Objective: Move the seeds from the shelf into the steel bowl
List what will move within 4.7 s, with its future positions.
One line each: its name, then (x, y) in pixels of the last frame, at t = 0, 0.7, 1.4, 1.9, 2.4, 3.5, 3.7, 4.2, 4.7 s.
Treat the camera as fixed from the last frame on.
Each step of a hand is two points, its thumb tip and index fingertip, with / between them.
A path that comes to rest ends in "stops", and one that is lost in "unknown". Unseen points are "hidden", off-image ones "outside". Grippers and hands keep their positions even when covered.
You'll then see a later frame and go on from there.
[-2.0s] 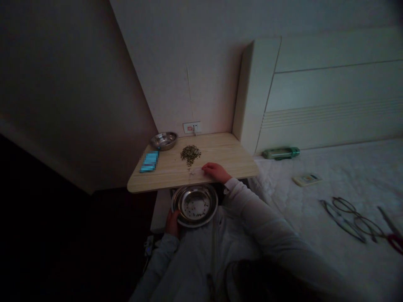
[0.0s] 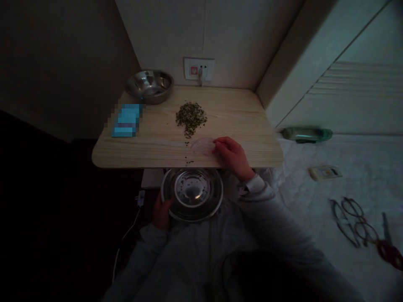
clear plastic protractor: (203, 148) (204, 153) (192, 172) (190, 166) (199, 152) (213, 150) stops
small cluster of loose seeds: (189, 162) (189, 162) (189, 162) (189, 162) (193, 154) (196, 150) stops
left hand: (175, 199)/(173, 197) (175, 192)/(174, 186) (176, 190)/(172, 182) (176, 191)/(172, 183) (175, 191)/(171, 187) (174, 192)/(174, 187) stops
right hand: (217, 144)/(213, 144) (217, 150)/(214, 148) (206, 178)/(199, 170) (203, 171)/(197, 165) (209, 156)/(206, 152) (224, 147)/(223, 145) (226, 145)/(224, 144) stops

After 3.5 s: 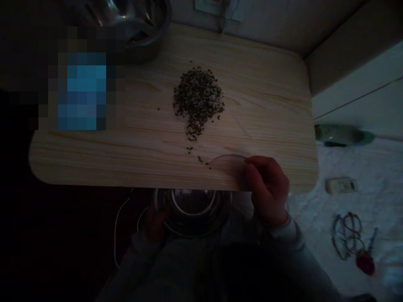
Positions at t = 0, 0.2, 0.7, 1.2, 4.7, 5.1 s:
left hand: (168, 203)/(168, 193) (169, 203)/(170, 195) (170, 210)/(172, 201) (168, 208)/(171, 205) unknown
right hand: (249, 168)/(246, 162) (252, 166)/(248, 161) (259, 165)/(252, 160) (255, 166)/(250, 162) (246, 177)/(244, 170) (243, 174)/(241, 168)

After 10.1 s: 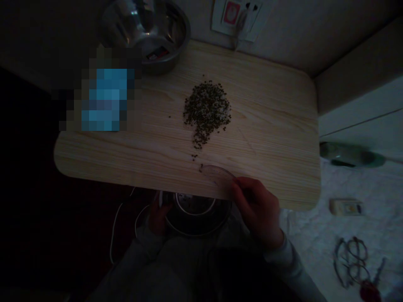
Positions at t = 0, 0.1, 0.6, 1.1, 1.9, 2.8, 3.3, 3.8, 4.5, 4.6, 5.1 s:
clear plastic protractor: (219, 177) (219, 177) (224, 175) (221, 171) (218, 177) (219, 177) (216, 174) (214, 180) (210, 182) (208, 183) (205, 188)
small cluster of loose seeds: (201, 169) (201, 169) (201, 167) (201, 167) (199, 171) (200, 174) (199, 173) (198, 178) (195, 182) (194, 183) (194, 189)
right hand: (234, 190)/(233, 184) (234, 189)/(233, 184) (239, 188)/(239, 183) (236, 184)/(235, 177) (235, 189)/(233, 184) (236, 187)/(234, 182) (235, 185)/(230, 177) (232, 190)/(229, 182) (228, 191)/(223, 184) (227, 192)/(222, 184) (224, 195)/(218, 187)

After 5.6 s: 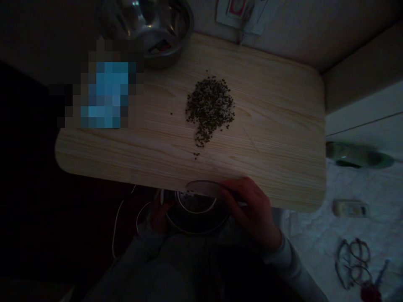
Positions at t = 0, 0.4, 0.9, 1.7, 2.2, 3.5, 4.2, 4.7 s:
clear plastic protractor: (205, 189) (202, 189) (209, 175) (215, 171) (211, 170) (230, 156) (247, 143) (251, 134)
left hand: (173, 198)/(175, 188) (171, 198)/(172, 193) (172, 198)/(171, 192) (171, 198)/(171, 191) (171, 198)/(171, 190) (169, 199)/(168, 197) (169, 200)/(168, 198) (170, 197)/(169, 194)
right hand: (224, 195)/(217, 188) (222, 199)/(217, 192) (222, 187)/(223, 184) (227, 183)/(228, 182) (223, 183)/(224, 183) (241, 168)/(242, 169) (261, 151)/(260, 151) (267, 140)/(265, 139)

